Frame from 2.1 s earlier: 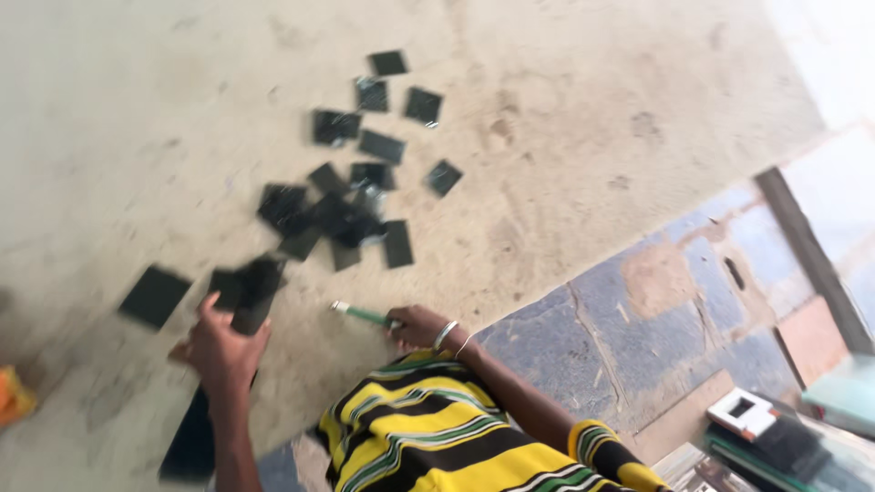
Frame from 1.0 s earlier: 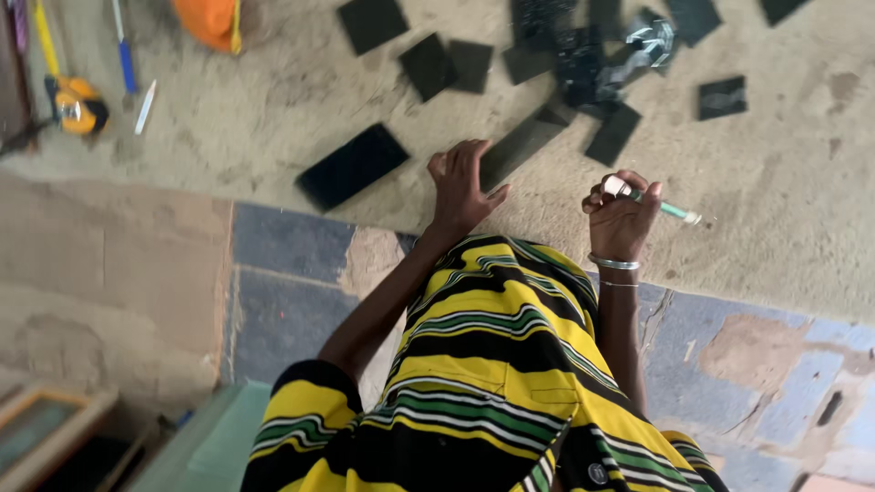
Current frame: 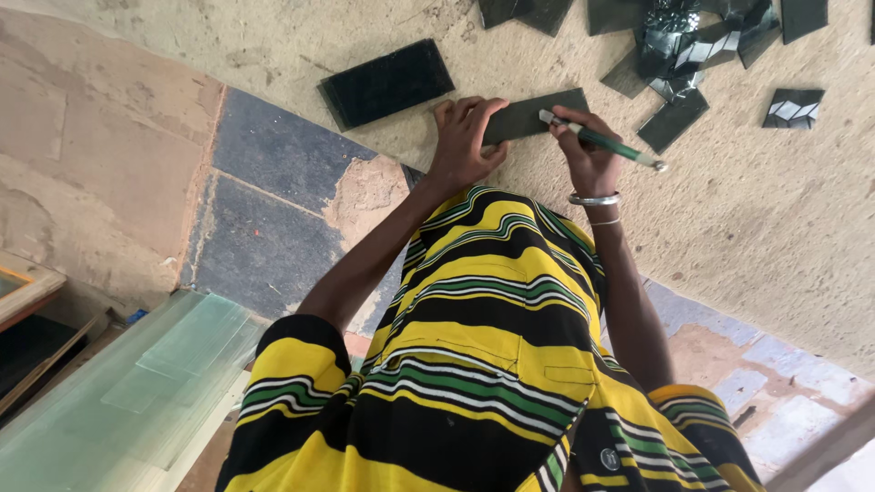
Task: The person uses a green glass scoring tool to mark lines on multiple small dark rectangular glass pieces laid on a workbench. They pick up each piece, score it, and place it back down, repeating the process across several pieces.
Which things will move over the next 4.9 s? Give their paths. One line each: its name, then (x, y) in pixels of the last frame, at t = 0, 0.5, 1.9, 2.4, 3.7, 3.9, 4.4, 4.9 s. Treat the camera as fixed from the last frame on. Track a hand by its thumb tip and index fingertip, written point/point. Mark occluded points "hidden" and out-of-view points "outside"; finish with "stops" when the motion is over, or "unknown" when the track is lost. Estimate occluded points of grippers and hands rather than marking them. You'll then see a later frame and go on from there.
green glass scoring tool: (603, 141) (572, 149) (634, 156) (565, 146) (567, 146) stops
narrow dark glass strip: (530, 116) (536, 115) (543, 123) (576, 68) hidden hidden hidden hidden
left hand: (506, 146)/(504, 103) (509, 147)/(506, 102) (522, 129)/(517, 84) (561, 86)/(535, 42) (425, 116)/(406, 31) (403, 130)/(393, 50) (402, 116)/(398, 49) (415, 125)/(419, 67)
right hand: (560, 127)/(561, 110) (544, 124)/(538, 110) (589, 162)/(579, 175) (562, 168)/(567, 170) (563, 172)/(561, 178) stops

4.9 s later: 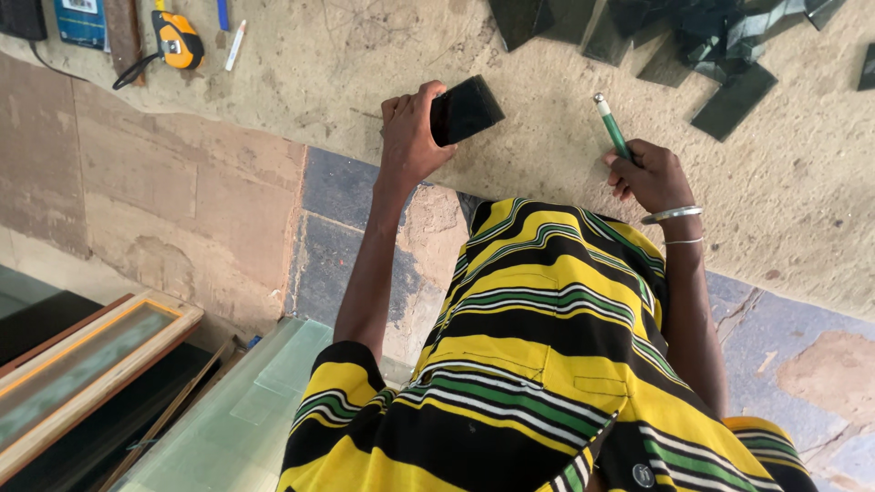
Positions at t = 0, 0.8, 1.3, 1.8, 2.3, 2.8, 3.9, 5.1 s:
green glass scoring tool: (615, 133) (616, 131) (630, 126) (688, 119) (696, 107) (677, 106) outside (789, 201)
small dark glass rectangle: (733, 101) (733, 101) (733, 101) (733, 101) (760, 83) (732, 94) hidden hidden
left hand: (450, 139)/(443, 85) (472, 140)/(467, 75) (473, 136)/(473, 59) (469, 141)/(469, 62) (521, 117)/(531, 27) (536, 128)/(565, 41) (499, 147)/(489, 70) (652, 148)/(663, 75)
right hand: (612, 159)/(610, 166) (612, 159)/(609, 165) (627, 153)/(625, 154) (686, 143)/(710, 114) (690, 135)/(709, 109) (670, 134)/(689, 118) (697, 33)/(712, 20) (800, 187)/(776, 173)

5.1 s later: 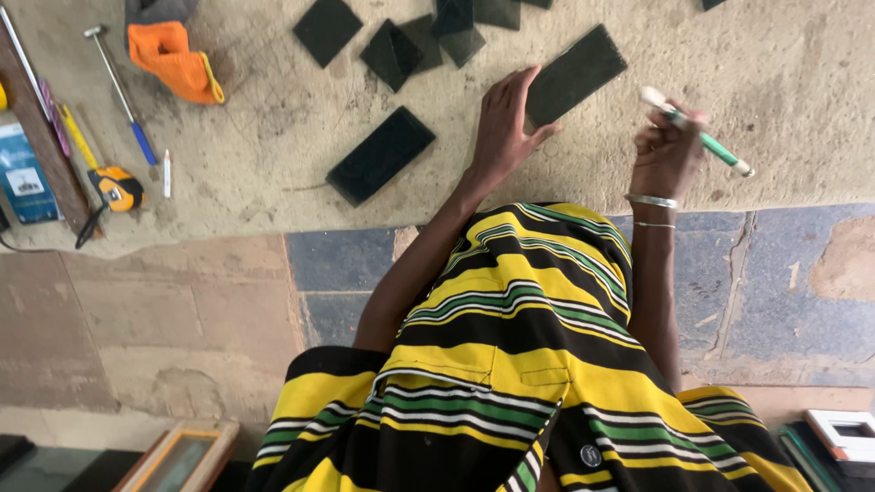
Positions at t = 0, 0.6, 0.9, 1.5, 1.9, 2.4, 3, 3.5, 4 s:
green glass scoring tool: (697, 133) (638, 95) (618, 102) (606, 109) (629, 150) (647, 142) (583, 151) (565, 139) (573, 121)
wide dark glass rectangle: (574, 75) (566, 83) (565, 82) (567, 85) (574, 80) (574, 73) (571, 65) (573, 58) (575, 54)
left hand: (558, 130)/(533, 68) (550, 129)/(527, 73) (552, 127)/(527, 73) (553, 128)/(529, 76) (554, 126)/(532, 72) (563, 114)/(543, 55) (551, 72)/(523, 54) (547, 71)/(520, 57) (545, 68)/(520, 56)
right hand: (700, 118)/(676, 112) (589, 80)/(603, 73) (573, 76)/(586, 76) (567, 76)/(576, 74) (592, 120)/(598, 123) (619, 138)/(618, 153) (601, 179)/(595, 174) (580, 165)/(580, 164) (587, 149)/(585, 150)

